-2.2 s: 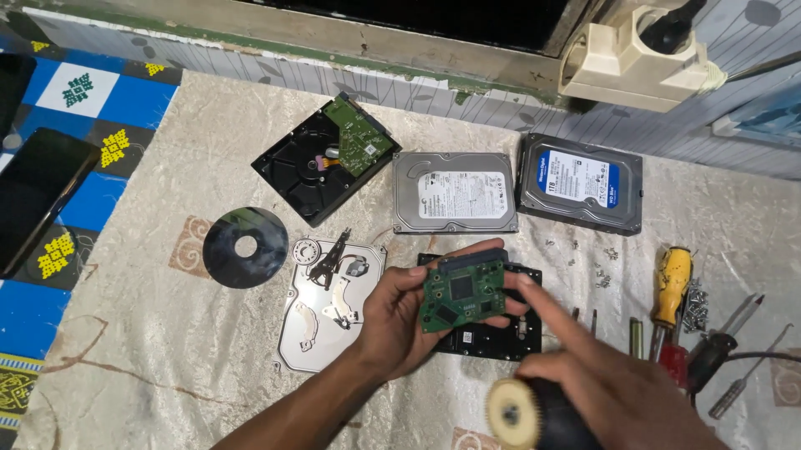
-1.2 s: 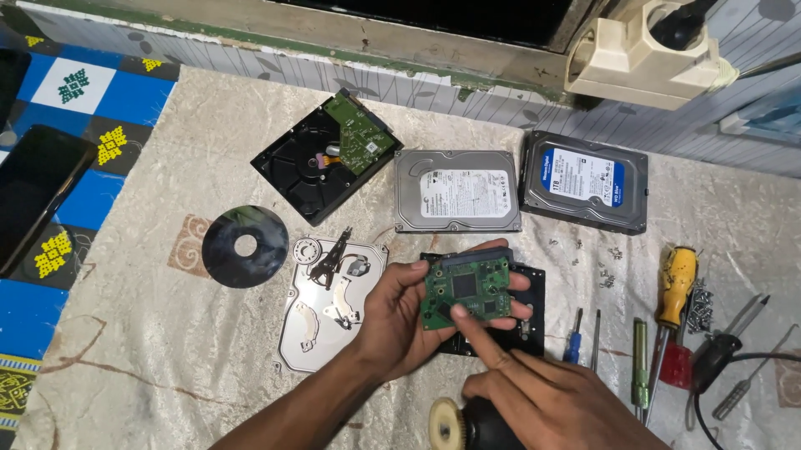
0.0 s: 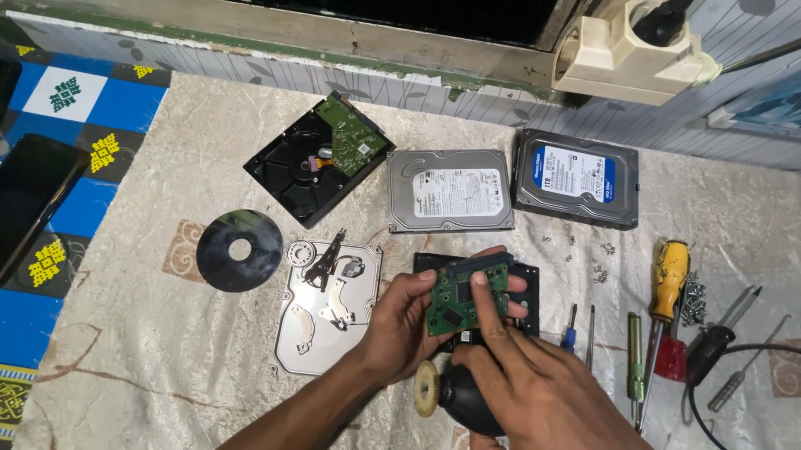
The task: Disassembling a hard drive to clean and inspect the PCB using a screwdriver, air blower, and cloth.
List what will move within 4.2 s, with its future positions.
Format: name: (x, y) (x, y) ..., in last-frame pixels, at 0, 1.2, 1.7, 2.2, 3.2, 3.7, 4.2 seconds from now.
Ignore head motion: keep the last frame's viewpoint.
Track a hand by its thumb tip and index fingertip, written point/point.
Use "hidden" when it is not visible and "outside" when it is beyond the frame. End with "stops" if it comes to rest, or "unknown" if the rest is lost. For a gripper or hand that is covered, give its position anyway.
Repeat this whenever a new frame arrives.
green circuit board: (467, 295) (462, 287) (455, 277) (476, 300) (486, 309) (483, 305) (475, 304)
black rubber air blower: (468, 396) (460, 419) (495, 419) (691, 348) (586, 361) (587, 352) (623, 325)
left hand: (433, 269)/(494, 263) (427, 267)/(497, 250) (420, 254)/(490, 251) (495, 336)/(487, 254) (495, 353)/(500, 251) (488, 353)/(489, 249) (486, 349)/(489, 246)
right hand: (456, 431)/(464, 366) (443, 437)/(452, 394) outside/(476, 387) (598, 383)/(647, 276) (560, 365)/(582, 317) (551, 337)/(588, 303) (554, 359)/(619, 273)

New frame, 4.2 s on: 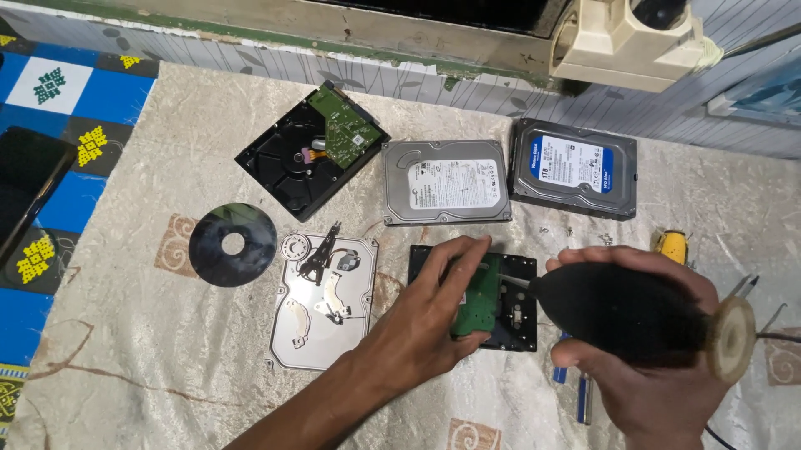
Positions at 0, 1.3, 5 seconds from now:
green circuit board: (473, 295) (471, 297) (460, 270)
black rubber air blower: (623, 315) (753, 187) (715, 201)
left hand: (484, 340)/(487, 237) (486, 340)/(485, 238) (433, 254)/(490, 265)
right hand: (553, 350)/(619, 263) (709, 212)/(763, 151) (775, 318)/(797, 281)

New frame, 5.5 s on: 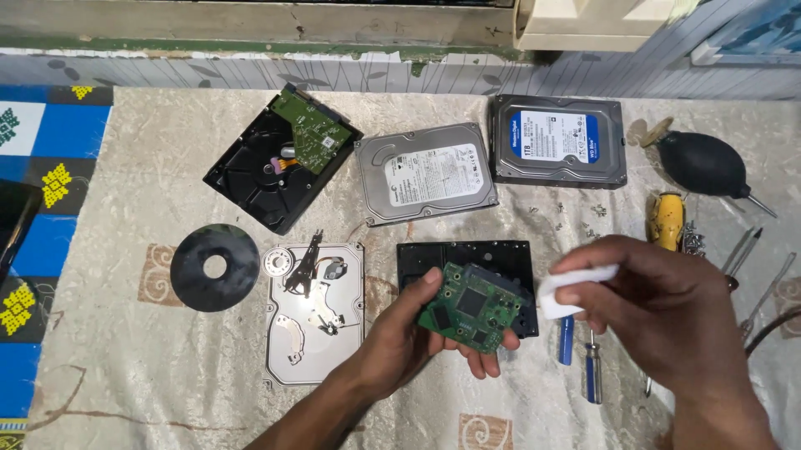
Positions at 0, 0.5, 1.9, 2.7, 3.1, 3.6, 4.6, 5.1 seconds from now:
green circuit board: (471, 306) (469, 312) (466, 314) (479, 297) (474, 302) (463, 284) (455, 301) (451, 282)
small white cloth: (569, 290) (529, 295) (556, 299) (621, 258) (530, 277) (547, 279) (480, 284) (481, 318)
left hand: (439, 270)/(510, 305) (444, 278)/(498, 308) (437, 278)/(491, 298) (483, 368)/(486, 243) (500, 343)/(465, 243) (486, 318)/(440, 228) (481, 324)/(449, 248) (477, 313)/(430, 244)
right hand: (558, 295)/(560, 272) (508, 303)/(524, 295) (527, 305)/(566, 306) (592, 247)/(629, 252) (554, 273)/(533, 255) (545, 277)/(539, 260) (500, 279)/(482, 267) (500, 311)/(480, 296)

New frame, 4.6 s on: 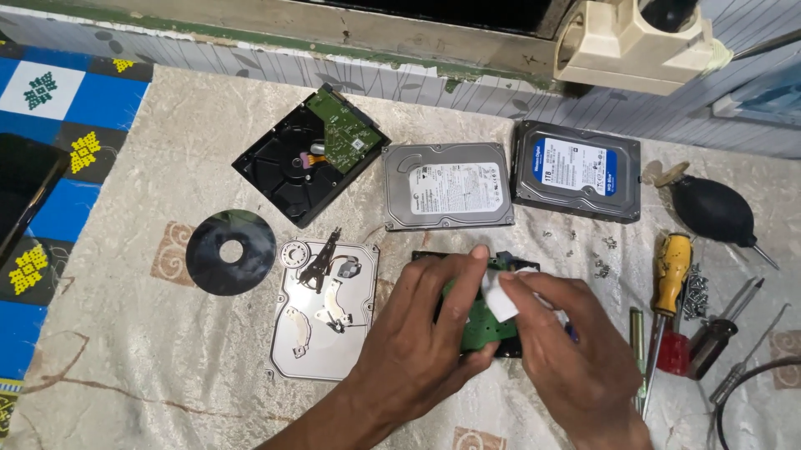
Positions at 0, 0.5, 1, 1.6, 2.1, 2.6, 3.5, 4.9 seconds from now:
green circuit board: (481, 307) (478, 289) (480, 290) (479, 293) (505, 351) (514, 344) (508, 396) (487, 322)
small white cloth: (502, 295) (495, 329) (526, 309) (498, 329) (541, 371) (533, 400) (554, 358) (489, 350)
left hand: (503, 332)/(481, 256) (497, 323)/(465, 249) (499, 322)/(470, 244) (504, 344)/(457, 237) (471, 322)/(529, 304) (476, 353)/(536, 296) (492, 368)/(543, 389) (452, 317)/(518, 284)
right hand: (522, 292)/(507, 278) (514, 325)/(498, 308) (543, 313)/(561, 287) (499, 322)/(500, 320) (538, 367)/(556, 357) (515, 395)/(538, 385) (531, 358)/(535, 346) (521, 375)/(474, 350)

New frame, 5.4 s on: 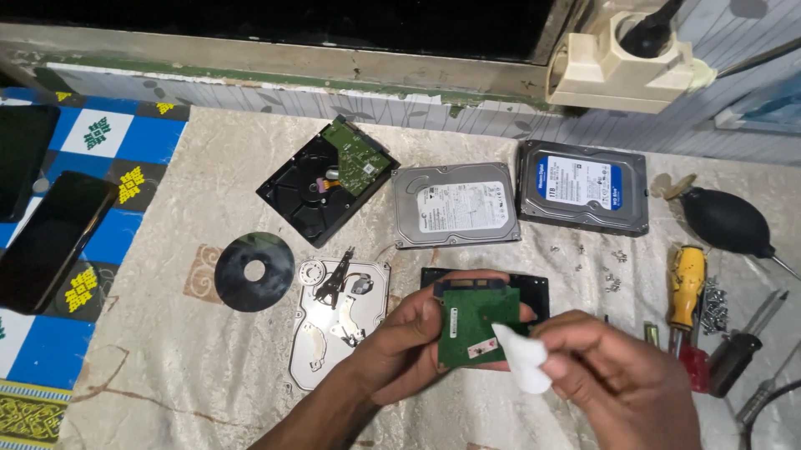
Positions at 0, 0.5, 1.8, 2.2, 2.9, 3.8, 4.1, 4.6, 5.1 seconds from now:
green circuit board: (478, 324) (482, 326) (450, 309) (488, 299) (495, 292) (467, 303) (461, 296) (501, 301) (473, 300)
small white cloth: (524, 357) (566, 325) (355, 310) (256, 301) (269, 279) (246, 285) stops
left hand: (434, 312)/(505, 281) (439, 315)/(505, 283) (436, 287)/(438, 306) (452, 296)/(473, 289) (468, 310)/(511, 283) (430, 272)/(482, 269) (420, 274)/(466, 265) (433, 279)/(493, 263) (430, 272)/(495, 252)
right hand: (539, 364)/(532, 349) (563, 336)/(580, 306) (344, 325)/(343, 305) (254, 304)/(249, 284) (277, 259)/(260, 272) (394, 221)/(382, 214) (454, 352)/(469, 298) (533, 304)/(534, 281) (507, 302)/(506, 291)

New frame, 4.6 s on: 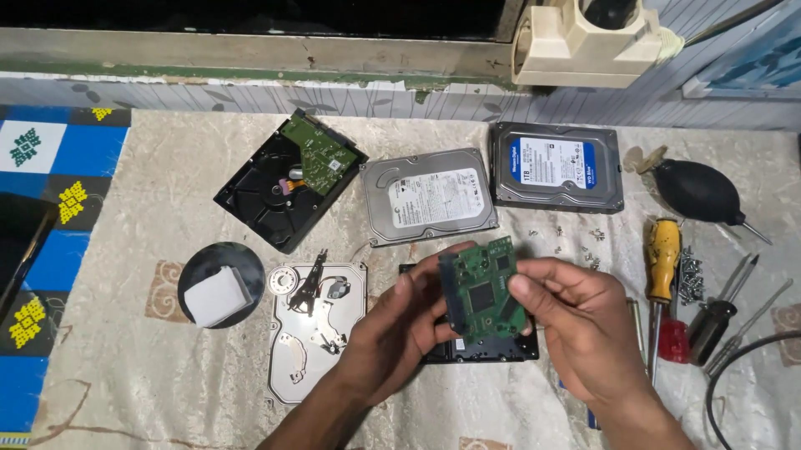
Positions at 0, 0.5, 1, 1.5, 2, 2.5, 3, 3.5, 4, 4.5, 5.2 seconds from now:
green circuit board: (483, 290) (454, 293) (447, 292) (446, 291) (437, 282) (435, 285) (413, 265) (436, 293) (461, 292) (474, 292) (466, 290)
left hand: (409, 276)/(472, 253) (406, 269)/(473, 241) (403, 260)/(467, 240) (405, 268)/(469, 247) (399, 262)/(456, 234) (400, 264)/(451, 235) (375, 255)/(427, 222) (411, 308)/(458, 270) (438, 288)/(476, 304) (463, 313)/(473, 270) (465, 331)/(464, 266)
right hand: (516, 290)/(515, 265) (489, 291)/(487, 280) (508, 306)/(521, 339) (504, 296)/(515, 273) (490, 344)/(476, 314) (456, 351)/(452, 288) (545, 320)/(527, 299) (537, 288)/(576, 249) (497, 315)/(507, 249) (513, 292)/(518, 282) (506, 294)/(510, 283)

